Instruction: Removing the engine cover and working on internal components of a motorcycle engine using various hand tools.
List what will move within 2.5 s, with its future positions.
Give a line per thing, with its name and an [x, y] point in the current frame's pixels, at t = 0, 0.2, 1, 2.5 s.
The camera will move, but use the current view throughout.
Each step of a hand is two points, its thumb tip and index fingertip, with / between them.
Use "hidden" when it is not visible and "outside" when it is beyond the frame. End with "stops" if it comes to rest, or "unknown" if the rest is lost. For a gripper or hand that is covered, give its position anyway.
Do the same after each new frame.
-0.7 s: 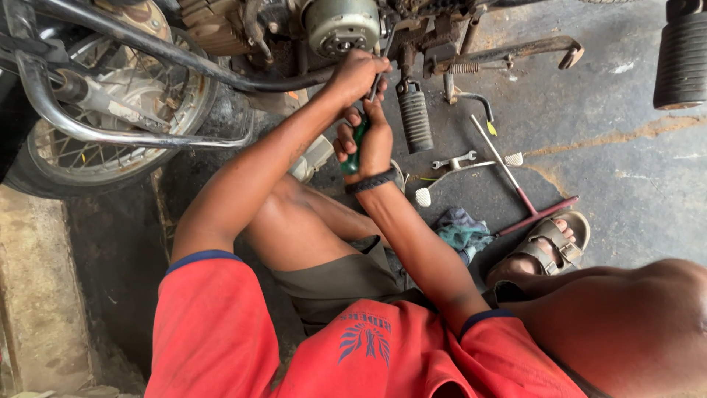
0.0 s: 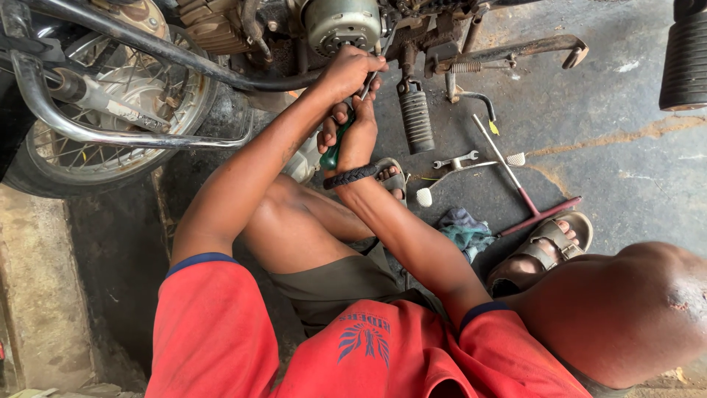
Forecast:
long screwdriver with green handle: [360, 97] [358, 96] [372, 134] [476, 141]
left hand: [384, 58]/[386, 72] [382, 57]/[384, 71] [383, 113]/[370, 112] [495, 141]/[508, 124]
right hand: [357, 97]/[350, 100] [355, 94]/[347, 98] [362, 172]/[360, 171] [472, 142]/[501, 134]

